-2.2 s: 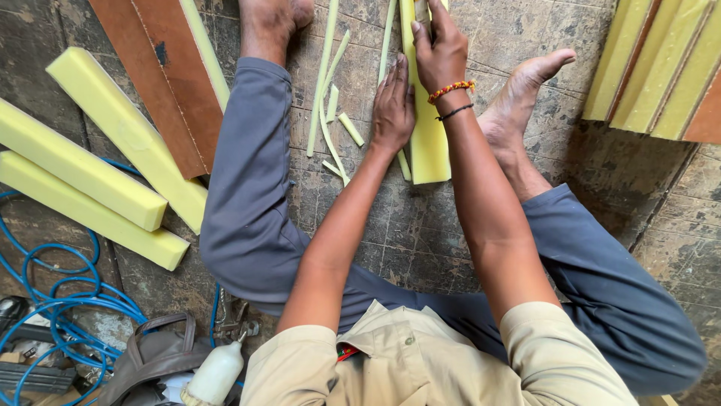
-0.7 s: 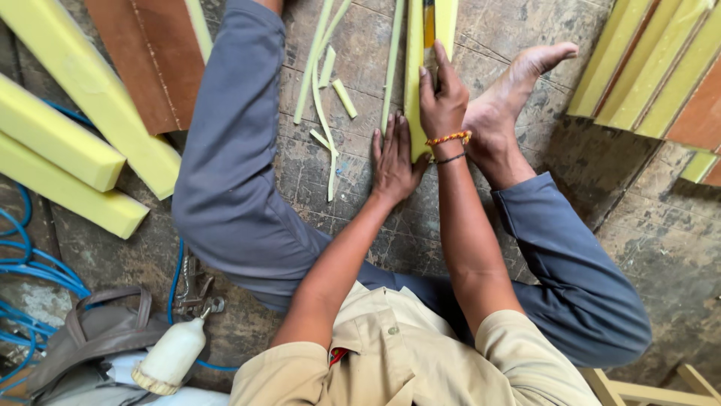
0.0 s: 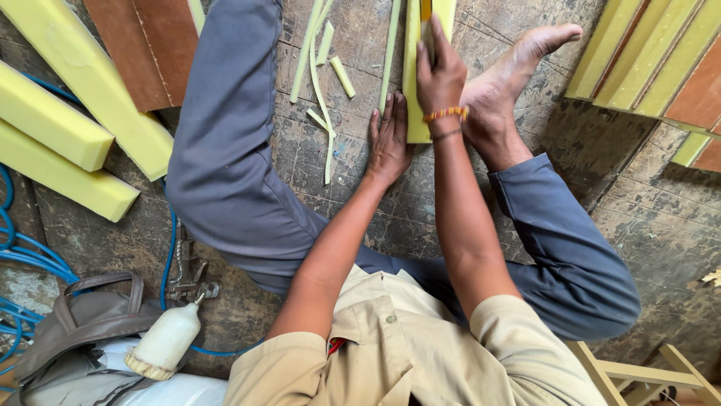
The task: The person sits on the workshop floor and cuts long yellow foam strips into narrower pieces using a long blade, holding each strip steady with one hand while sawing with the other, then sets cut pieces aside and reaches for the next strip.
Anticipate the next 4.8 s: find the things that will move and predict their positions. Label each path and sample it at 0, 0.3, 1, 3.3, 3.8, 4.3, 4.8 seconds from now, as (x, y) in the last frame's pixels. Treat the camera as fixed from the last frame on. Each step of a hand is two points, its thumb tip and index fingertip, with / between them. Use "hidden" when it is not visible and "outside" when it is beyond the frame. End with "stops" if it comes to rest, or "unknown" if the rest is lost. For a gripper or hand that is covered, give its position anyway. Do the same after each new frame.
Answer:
long blade with yellow-taped handle: (426, 14) (422, 37) (425, 73) (439, 203) (538, 203) (433, 86) (374, 48)
long yellow foam strip: (428, 56) (430, 58) (437, 78) hidden (479, 66) (497, 44) (450, 31)
left hand: (421, 138)/(398, 98) (405, 135)/(397, 100) (404, 149)/(404, 132) unknown
right hand: (421, 46)/(436, 17) (419, 78)/(434, 52) (424, 125)/(437, 101) (446, 276)/(458, 255) (499, 282)/(518, 261) (429, 173)/(441, 150) (395, 120)/(401, 92)

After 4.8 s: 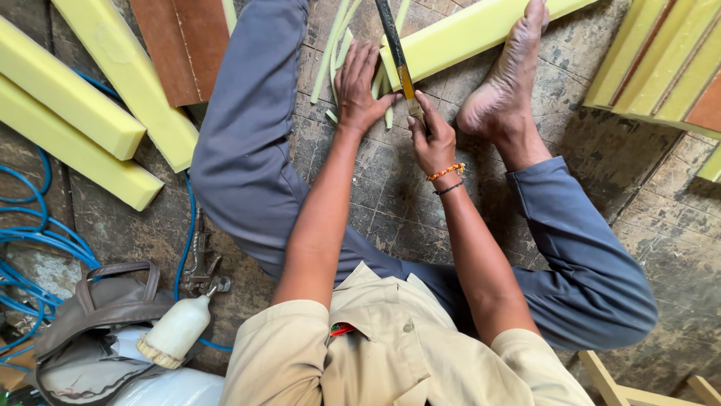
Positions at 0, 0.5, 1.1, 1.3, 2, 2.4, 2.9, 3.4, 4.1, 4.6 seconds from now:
long blade with yellow-taped handle: (394, 45) (390, 35) (395, 44) (402, 63) (403, 131) (383, 166) (394, 158) (436, 122) (355, 205) (390, 157)
long yellow foam strip: (473, 32) (459, 34) (448, 41) (446, 43) (446, 42) (472, 38) outside (39, 110) stops
long yellow foam strip with brown backing: (164, 50) (164, 50) (164, 50) (164, 50) (164, 50) (164, 50) (164, 50) (164, 50) (145, 45) (65, 90)
left hand: (395, 95)/(374, 42) (382, 52)/(377, 59) (382, 52)/(381, 59) (382, 50)/(380, 57) (365, 55)/(363, 53) (420, 82)/(414, 41) (366, 54)/(356, 2) (112, 182)/(21, 189) (156, 66)/(86, 22) (37, 137)/(21, 70)
right hand: (412, 119)/(420, 91) (403, 90)/(410, 61) (413, 107)/(420, 79) (423, 131)/(430, 105) (423, 196)/(429, 174) (406, 221)/(404, 208) (412, 227)/(413, 213) (426, 199)/(433, 192) (388, 230)/(391, 225) (413, 181)/(419, 181)

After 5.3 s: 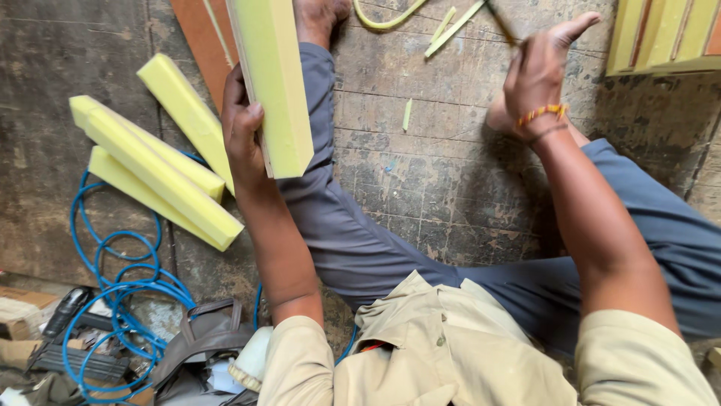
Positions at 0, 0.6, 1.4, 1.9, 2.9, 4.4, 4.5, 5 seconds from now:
long blade with yellow-taped handle: (499, 20) outside outside (597, 4) outside outside outside outside
long yellow foam strip with brown backing: (270, 73) (297, 39) (372, 34) (448, 48) (463, 35) (465, 43) stops
left hand: (255, 106)/(262, 55) (293, 63)/(300, 30) (351, 69)/(380, 56) (431, 99)/(445, 90) (478, 148)/(449, 91) (460, 135)/(450, 81) (457, 137)/(451, 81) (451, 130)/(440, 90)
right hand: (532, 49)/(540, 44) outside outside (570, 56)/(571, 53) (454, 12)/outside (453, 16)/outside outside (458, 46)/(470, 18)

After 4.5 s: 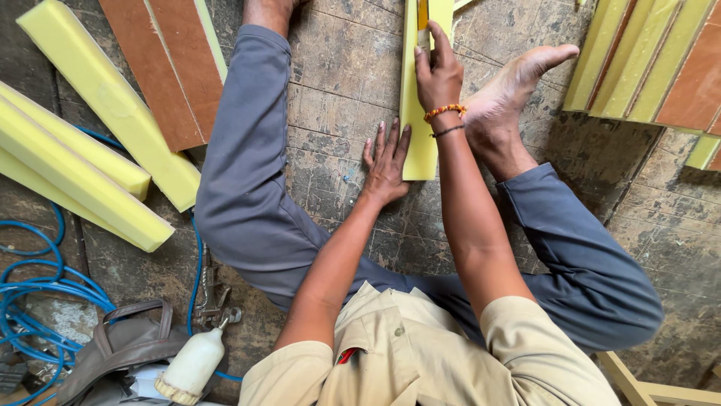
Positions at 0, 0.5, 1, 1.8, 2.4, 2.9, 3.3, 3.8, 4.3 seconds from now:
long blade with yellow-taped handle: (422, 14) (420, 42) (424, 25) (422, 57) (422, 63) (419, 83) (417, 107) (414, 127) (411, 156)
long yellow foam strip with brown backing: (425, 73) (425, 74) (423, 68) (432, 71) (432, 75) (436, 79) (434, 93) (432, 99) (427, 101)
long thin foam offcut: hidden hidden hidden hidden hidden (409, 93) (408, 104) (407, 105) (401, 45)
left hand: (407, 179)/(406, 126) (403, 170)/(394, 133) (399, 145)/(405, 132) (401, 148)/(405, 140) (401, 149)/(407, 133) (401, 150)/(408, 137) (400, 155)/(406, 140) (399, 159)/(406, 147) (395, 165)/(399, 155)
right hand: (416, 46)/(432, 16) (416, 95)/(431, 69) (417, 38)/(434, 3) (418, 100)/(431, 75) (420, 102)/(433, 80) (419, 136)/(431, 113) (417, 161)/(428, 141) (412, 192)/(424, 170) (412, 226)/(423, 206)

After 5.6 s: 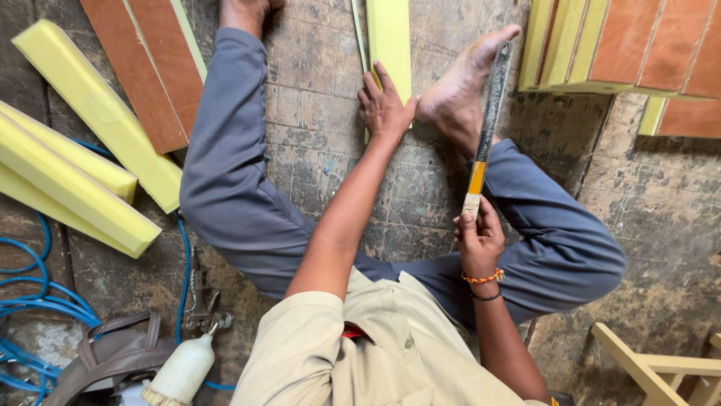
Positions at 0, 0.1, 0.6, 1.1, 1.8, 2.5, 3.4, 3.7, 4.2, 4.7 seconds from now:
long blade with yellow-taped handle: (489, 126) (484, 127) (426, 85) (330, 59) (321, 56) (329, 81) (430, 120) (462, 119) (408, 109) hidden
long yellow foam strip with brown backing: (390, 39) (389, 34) (422, 41) (410, 35) (402, 26) (403, 30) (417, 31) (423, 33) (326, 26) outside
left hand: (416, 99)/(374, 59) (409, 105)/(374, 59) (361, 100)/(366, 33) (308, 74)/(305, 71) (311, 59)/(311, 68) (308, 59)/(309, 67) (357, 93)/(349, 38) (360, 97)/(352, 39) (324, 63)/(322, 46) (235, 22)/outside
right hand: (465, 215)/(475, 196) (465, 213)/(473, 194) (423, 173)/(430, 155) (351, 131)/(355, 112) (346, 117)/(350, 97) (360, 148)/(358, 123) (431, 201)/(444, 177) (450, 204)/(468, 180) (429, 183)/(432, 161) outside

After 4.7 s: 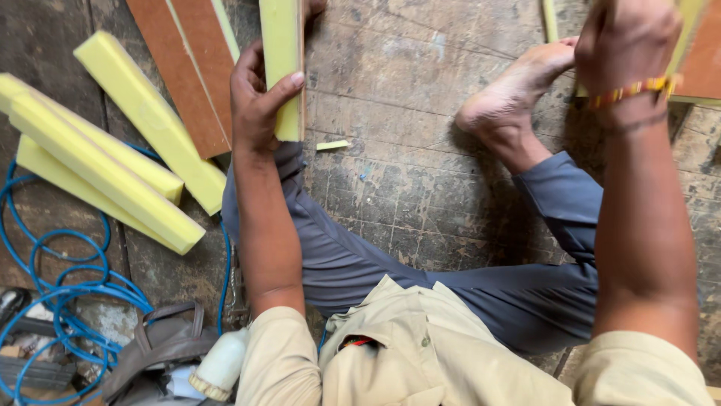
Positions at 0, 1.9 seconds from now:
long yellow foam strip with brown backing: (283, 51) (416, 33)
left hand: (297, 78)/(288, 39) outside
right hand: (601, 18)/(594, 15) (589, 111)/(598, 95)

